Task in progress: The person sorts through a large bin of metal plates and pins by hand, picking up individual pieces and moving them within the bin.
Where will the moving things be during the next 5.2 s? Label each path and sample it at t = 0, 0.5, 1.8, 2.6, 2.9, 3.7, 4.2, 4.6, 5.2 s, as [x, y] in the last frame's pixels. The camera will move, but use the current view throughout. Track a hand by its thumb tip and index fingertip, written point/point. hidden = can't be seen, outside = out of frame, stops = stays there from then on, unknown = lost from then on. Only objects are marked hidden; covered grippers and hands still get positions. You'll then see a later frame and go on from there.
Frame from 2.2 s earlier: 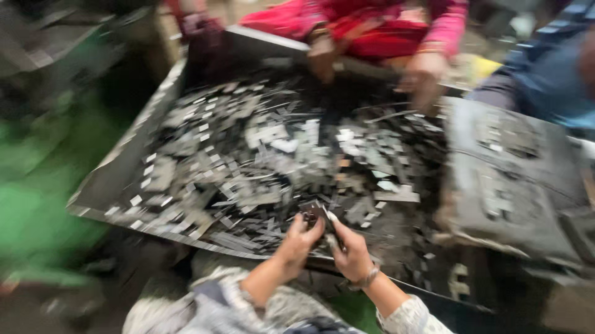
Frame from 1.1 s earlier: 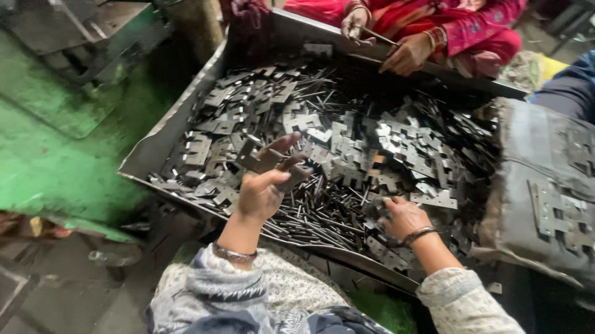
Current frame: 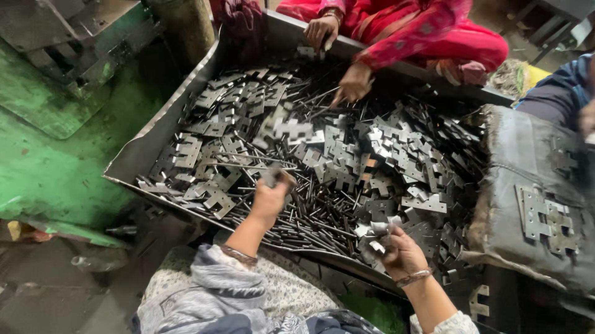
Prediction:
notched steel hinge plate: [275, 177] [320, 236] hidden hidden hidden hidden hidden hidden hidden
notched steel hinge plate: [381, 234] [330, 237] hidden hidden hidden hidden hidden hidden hidden
notched steel hinge plate: hidden hidden [290, 179] [269, 177] [286, 215] [408, 203] [522, 203] [542, 215] hidden
notched steel hinge plate: hidden hidden [421, 202] [378, 212] [396, 206] [408, 203] [522, 203] [542, 215] hidden
notched steel hinge plate: hidden hidden hidden hidden hidden hidden hidden [265, 181] [324, 178]
notched steel hinge plate: hidden hidden hidden hidden hidden hidden hidden [418, 204] [433, 229]
left hand: [292, 181]/[292, 177] [316, 209]/[334, 215] [290, 182]/[296, 165] [279, 167]/[281, 168] [288, 202]/[296, 197] [244, 197]/[242, 196] [233, 192]/[233, 187] [263, 174]/[269, 164] [327, 183]/[326, 184]
right hand: [386, 236]/[382, 224] [332, 251]/[327, 227] [418, 229]/[403, 208] [394, 214]/[377, 197] [398, 215]/[389, 207] [424, 217]/[419, 199] [493, 205]/[498, 183] [418, 231]/[403, 220] [450, 205]/[435, 200]

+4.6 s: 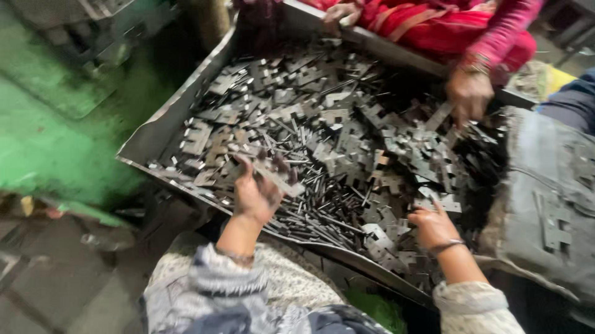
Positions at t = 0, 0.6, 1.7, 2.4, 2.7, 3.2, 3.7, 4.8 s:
notched steel hinge plate: [271, 174] [330, 173] hidden [536, 229] [536, 229] hidden hidden hidden
notched steel hinge plate: [426, 204] [440, 232] hidden [536, 229] [536, 229] hidden hidden hidden
notched steel hinge plate: hidden hidden hidden [257, 170] [273, 184] [303, 211] [323, 187] [370, 219]
notched steel hinge plate: hidden hidden hidden hidden [362, 157] [375, 233] [422, 234] [436, 195]
left hand: [269, 167]/[276, 157] [333, 178]/[332, 179] [260, 175]/[242, 159] [241, 151]/[256, 153] [283, 186]/[284, 177] [291, 202]/[299, 202] [312, 191]/[324, 170] [364, 197]/[375, 196]
right hand: [423, 231]/[408, 219] [458, 207]/[442, 201] [538, 228]/[548, 213] [352, 185]/[342, 162] [364, 188]/[363, 178] [384, 247]/[385, 227] [439, 238]/[434, 200] [432, 212]/[434, 191]

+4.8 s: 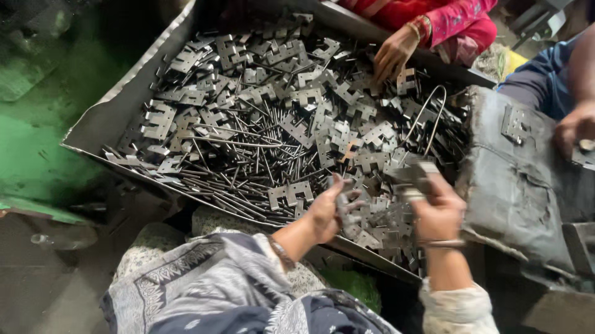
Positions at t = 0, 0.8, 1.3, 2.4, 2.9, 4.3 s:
notched steel hinge plate: [346, 204] [524, 197] [531, 213] hidden hidden hidden
notched steel hinge plate: [409, 178] [524, 197] [531, 213] hidden hidden hidden
notched steel hinge plate: hidden hidden [276, 172] [305, 211] [524, 187] hidden
left hand: [340, 182]/[351, 181] [299, 205]/[302, 181] [269, 174]/[276, 152] [295, 178]/[309, 186] [304, 214]/[285, 191] [321, 211]/[327, 206]
right hand: [405, 194]/[407, 174] [514, 203]/[520, 193] [394, 174]/[398, 165] [317, 221]/[315, 204] [530, 202]/[533, 194] [425, 207]/[421, 205]

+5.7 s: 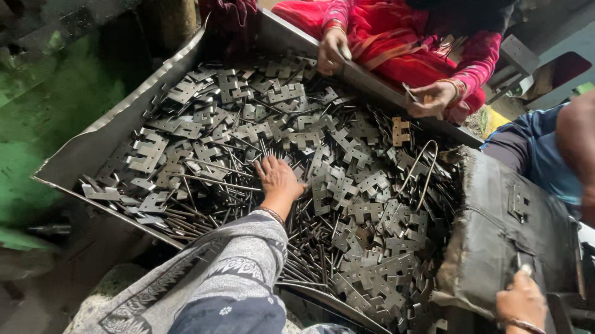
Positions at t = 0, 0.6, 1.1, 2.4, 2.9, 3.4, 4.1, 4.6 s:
notched steel hinge plate: [521, 267] [512, 277] [512, 277] hidden hidden hidden hidden hidden
notched steel hinge plate: hidden [259, 187] [278, 194] [530, 244] [506, 259] hidden hidden hidden
notched steel hinge plate: hidden hidden hidden hidden [298, 186] [306, 196] [320, 215] [489, 238]
left hand: [308, 185]/[275, 157] [263, 172]/[268, 168] [276, 191]/[276, 190] [319, 197]/[320, 179] [306, 180]/[311, 167] [298, 200]/[299, 200] [311, 195]/[327, 197] [328, 166]/[307, 155]
right hand: [517, 283]/[533, 263] [327, 194]/[328, 181] [382, 225]/[384, 214] [513, 265]/[527, 250] [342, 197]/[346, 175] [366, 203]/[363, 192] [337, 223]/[335, 193] [468, 257]/[481, 238]

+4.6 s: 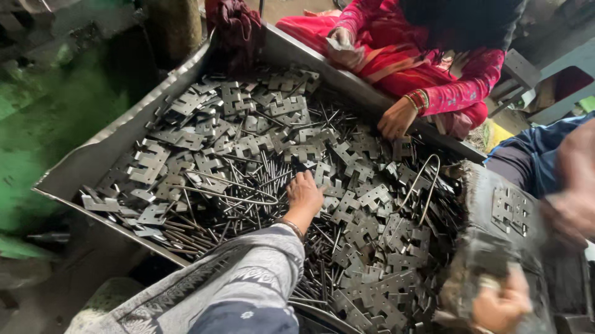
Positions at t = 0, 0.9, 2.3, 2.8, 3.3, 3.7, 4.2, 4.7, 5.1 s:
long U-shaped wire tool: [231, 188] [231, 188] [231, 188] [231, 188] [213, 185] [227, 186] [218, 103] [202, 103] [243, 189]
notched steel hinge plate: [493, 269] [519, 309] hidden hidden hidden hidden hidden hidden hidden
notched steel hinge plate: hidden [307, 248] [334, 269] hidden hidden hidden hidden hidden hidden
left hand: [328, 186]/[307, 174] [275, 267]/[278, 245] [325, 261]/[324, 259] [166, 206]/[145, 187] [158, 203]/[158, 189] [163, 202]/[159, 185] [174, 198]/[175, 189] [167, 192]/[169, 182] [167, 195]/[167, 183]
right hand: [470, 287]/[483, 267] [309, 261]/[315, 218] [348, 281]/[347, 259] [426, 228]/[433, 205] [261, 202]/[250, 190] [282, 200]/[266, 183] [243, 130]/[248, 114] [226, 135]/[237, 115] [302, 208]/[292, 188]

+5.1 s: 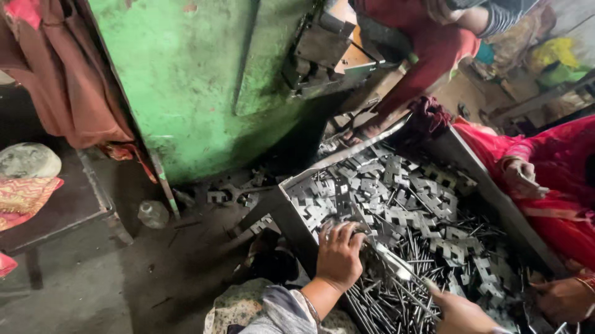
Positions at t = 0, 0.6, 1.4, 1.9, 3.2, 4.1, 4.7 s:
long U-shaped wire tool: [395, 264] [352, 172] [427, 278] [457, 277] [431, 329] outside [434, 331]
left hand: [356, 246]/[361, 236] [352, 239]/[356, 230] [355, 240]/[356, 224] [349, 243]/[356, 229] [348, 241]/[356, 229] outside/[386, 298] outside/[398, 302]
right hand: [435, 310]/[426, 283] [362, 206]/[359, 175] outside/[458, 303] [449, 321]/[467, 285] outside outside outside

